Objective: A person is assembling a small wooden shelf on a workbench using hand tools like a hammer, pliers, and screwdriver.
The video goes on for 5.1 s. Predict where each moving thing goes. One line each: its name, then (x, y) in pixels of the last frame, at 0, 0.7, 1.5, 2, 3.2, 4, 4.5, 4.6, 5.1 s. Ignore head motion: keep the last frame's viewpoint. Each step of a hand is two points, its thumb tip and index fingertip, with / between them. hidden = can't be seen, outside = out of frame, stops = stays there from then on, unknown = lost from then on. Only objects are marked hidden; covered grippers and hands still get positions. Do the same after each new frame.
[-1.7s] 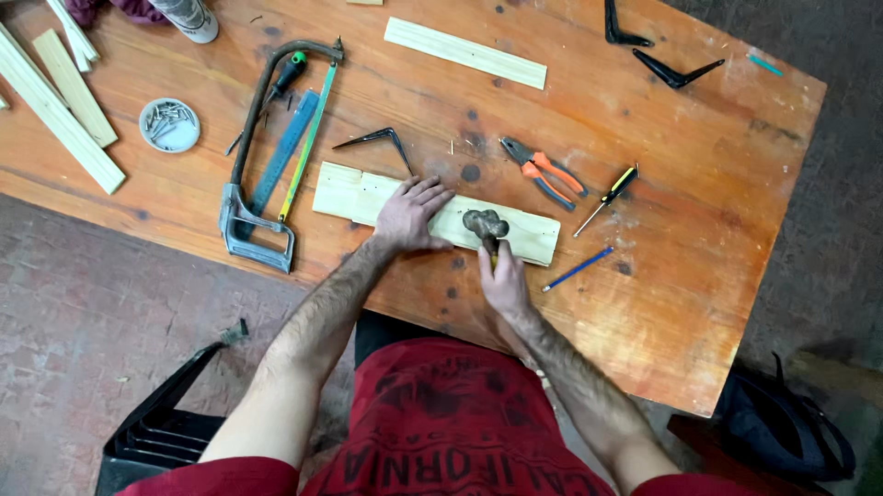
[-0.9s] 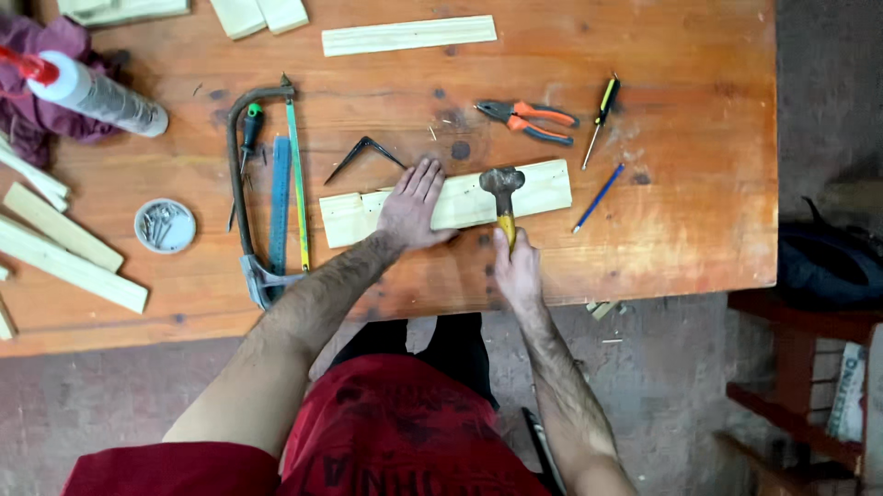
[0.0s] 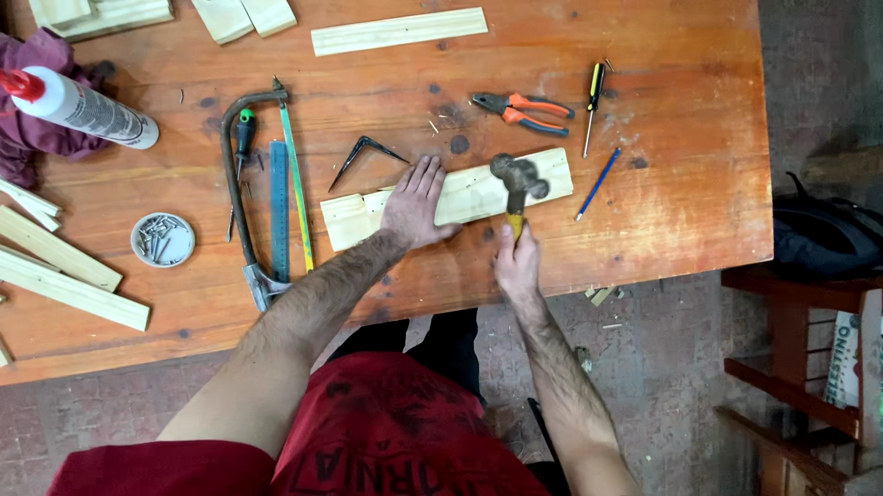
ball-peen hammer with yellow handle: (516, 201) (505, 198) (510, 202) (485, 211) (538, 217) (536, 215) (534, 207) (530, 204) (516, 206)
pale wooden board with nailed strip: (469, 194) (467, 195) (466, 195) (466, 195) (478, 175) (472, 164) (462, 151) (465, 149) (477, 129)
left hand: (460, 229)/(443, 168) (460, 230)/(442, 169) (460, 227)/(442, 171) (462, 229)/(442, 171) (460, 215)/(440, 172) (447, 176)/(459, 181) (432, 159)/(472, 178) (436, 160)/(475, 176) (441, 168)/(467, 177)
right hand: (502, 226)/(503, 227) (498, 225)/(503, 238) (501, 225)/(499, 237) (478, 234)/(495, 232) (516, 232)/(519, 247) (514, 233)/(513, 246) (526, 227)/(512, 233) (523, 226)/(507, 237) (495, 231)/(488, 234)

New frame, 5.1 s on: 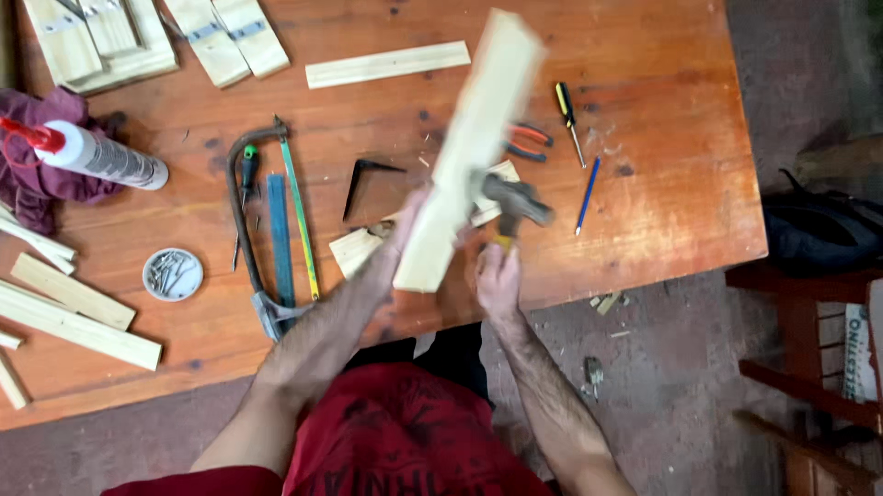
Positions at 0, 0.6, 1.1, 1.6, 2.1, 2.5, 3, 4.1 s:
ball-peen hammer with yellow handle: (509, 222) (509, 213) (548, 200) (628, 179) (646, 168) (653, 171) stops
orange-handled pliers: (523, 141) (523, 141) (523, 141) (523, 141) (523, 141) (523, 141) (537, 84) (513, 219)
pale wooden board with nailed strip: (468, 152) (470, 148) (469, 142) (489, 176) (480, 203) (479, 206) (475, 205) (469, 202)
left hand: (436, 190)/(462, 197) (442, 191)/(482, 194) (437, 194)/(472, 184) (477, 225)/(455, 172) (472, 243)/(462, 187) (467, 241)/(461, 185) (471, 239)/(461, 184) (453, 212)/(456, 197)
right hand: (491, 247)/(485, 250) (499, 240)/(497, 233) (530, 223)/(532, 221) (618, 197)/(641, 194) (639, 188)/(661, 182) (528, 143)/(545, 115) (495, 153)/(499, 126) (513, 253)/(498, 250)

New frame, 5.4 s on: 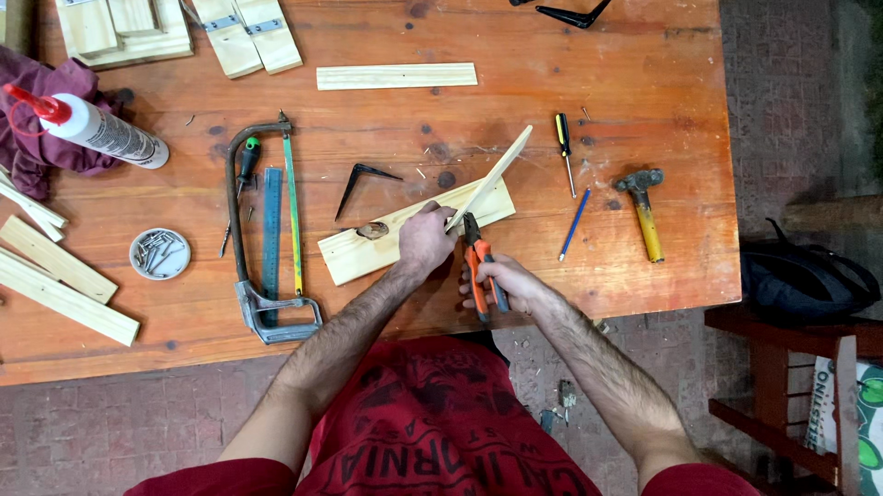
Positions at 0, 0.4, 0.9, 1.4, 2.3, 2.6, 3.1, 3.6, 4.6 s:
orange-handled pliers: (479, 256) (482, 255) (483, 253) (486, 252) (491, 245) (489, 243) (481, 239) stops
pale wooden board with nailed strip: (476, 193) (476, 194) (478, 195) (475, 204) (464, 211) (470, 196) (468, 180) (459, 190) (458, 190)
left hand: (457, 232)/(456, 215) (456, 230)/(457, 214) (454, 225)/(456, 209) (452, 222)/(458, 211) (451, 216)/(465, 201) (456, 212)/(464, 202) (445, 222)/(453, 194) (443, 210)/(444, 196) (441, 207)/(447, 190)
right hand: (473, 279)/(467, 266) (477, 279)/(468, 267) (483, 282)/(469, 265) (487, 280)/(473, 264) (498, 272)/(479, 255) (492, 271)/(475, 253) (478, 267)/(465, 249) (485, 272)/(465, 251) (486, 269)/(461, 250)

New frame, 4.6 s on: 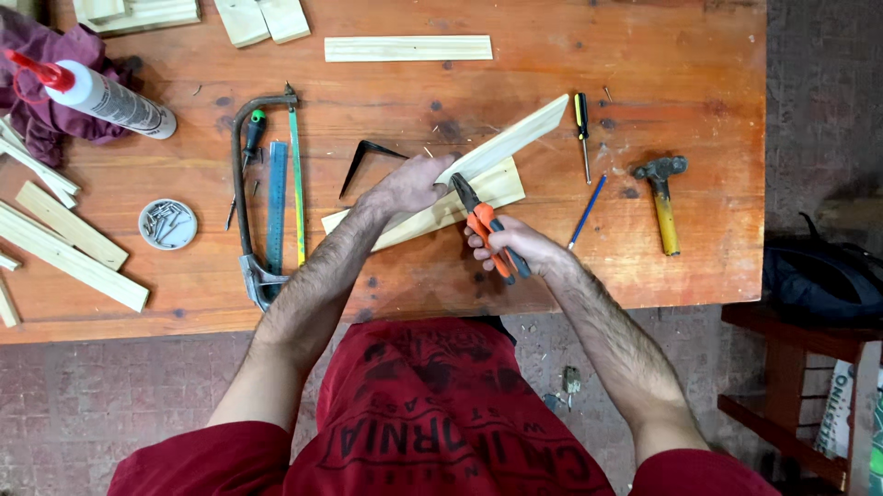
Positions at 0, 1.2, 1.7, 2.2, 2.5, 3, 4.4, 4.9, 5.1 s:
orange-handled pliers: (483, 220) (481, 214) (487, 213) (481, 217) (484, 229) (514, 205) (669, 135) (683, 122) (690, 124)
pale wooden board with nailed strip: (465, 171) (475, 140) (478, 147) (475, 151) (442, 119) (447, 125) (518, 174) (497, 191) (493, 201)
left hand: (447, 188)/(454, 170) (441, 185)/(456, 152) (450, 181)/(447, 167) (447, 180)/(447, 165) (422, 156)/(413, 146) (433, 157)/(422, 147) (512, 195)/(497, 188) (489, 199)/(470, 206) (485, 198)/(462, 211)
right hand: (488, 254)/(465, 234) (480, 248)/(466, 224) (493, 249)/(470, 226) (487, 254)/(464, 229) (490, 268)/(465, 242) (511, 242)/(496, 217) (673, 158)/(676, 131) (680, 153)/(690, 110) (683, 154)/(696, 105)

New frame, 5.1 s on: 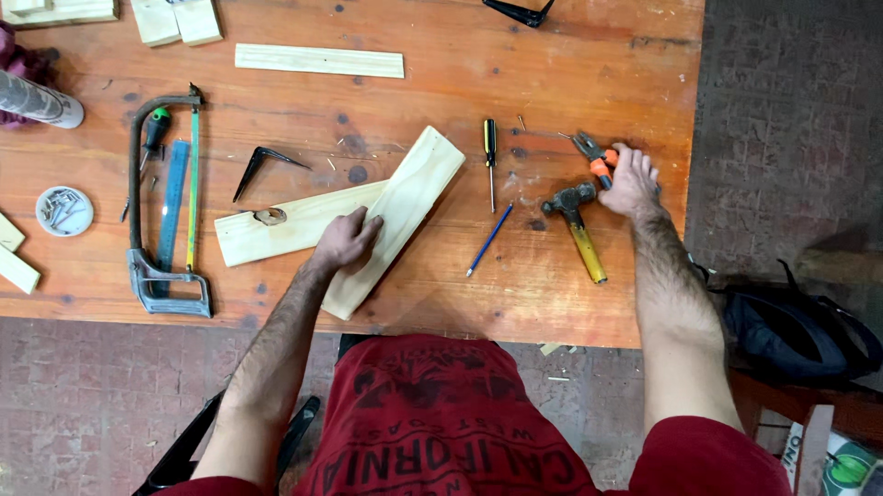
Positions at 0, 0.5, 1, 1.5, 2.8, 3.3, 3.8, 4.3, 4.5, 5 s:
pale wooden board with nailed strip: (395, 222) (402, 226) (404, 235) (388, 242) (373, 242) (372, 221) (376, 219) (386, 253) (384, 257) (357, 262)
left hand: (381, 218)/(364, 228) (387, 234)/(371, 220) (399, 244)/(391, 225) (380, 248)/(374, 249) (370, 268)/(357, 227) (371, 249)/(351, 206) (375, 246)/(357, 208) (372, 255)/(384, 243) (373, 258)/(382, 244) (352, 258)/(350, 247)
right hand: (601, 193)/(615, 144) (597, 191)/(626, 140) (439, 255)/(417, 207) (423, 244)/(422, 241) (414, 267)/(413, 227) (417, 249)/(422, 211) (421, 250)/(428, 213) (420, 246)/(418, 238) (413, 247)/(414, 239) (385, 249)/(383, 242)

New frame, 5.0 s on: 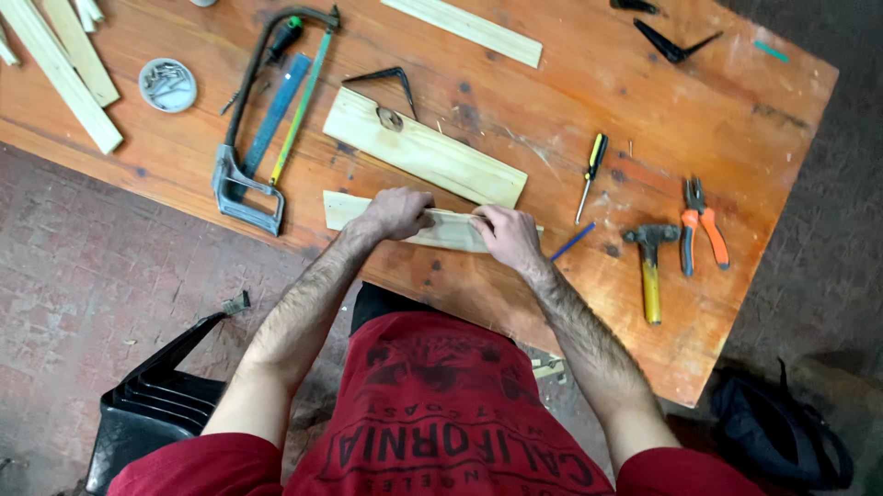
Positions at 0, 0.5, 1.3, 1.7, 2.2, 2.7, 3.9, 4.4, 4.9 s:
pale wooden board with nailed strip: (436, 226) (419, 217) (447, 166) (481, 185) (458, 183) stops
left hand: (431, 220)/(430, 209) (423, 209)/(420, 201) (416, 185)/(443, 139) (439, 206)/(468, 156) (455, 207)/(469, 153) (457, 198)/(459, 152) (463, 175)/(471, 167) stops
right hand: (472, 222)/(472, 215) (447, 235)/(451, 195) (456, 203)/(471, 149) (539, 205)/(565, 175) (658, 184)/(667, 171) (641, 169)/(659, 157) (502, 184)/(505, 171) stops

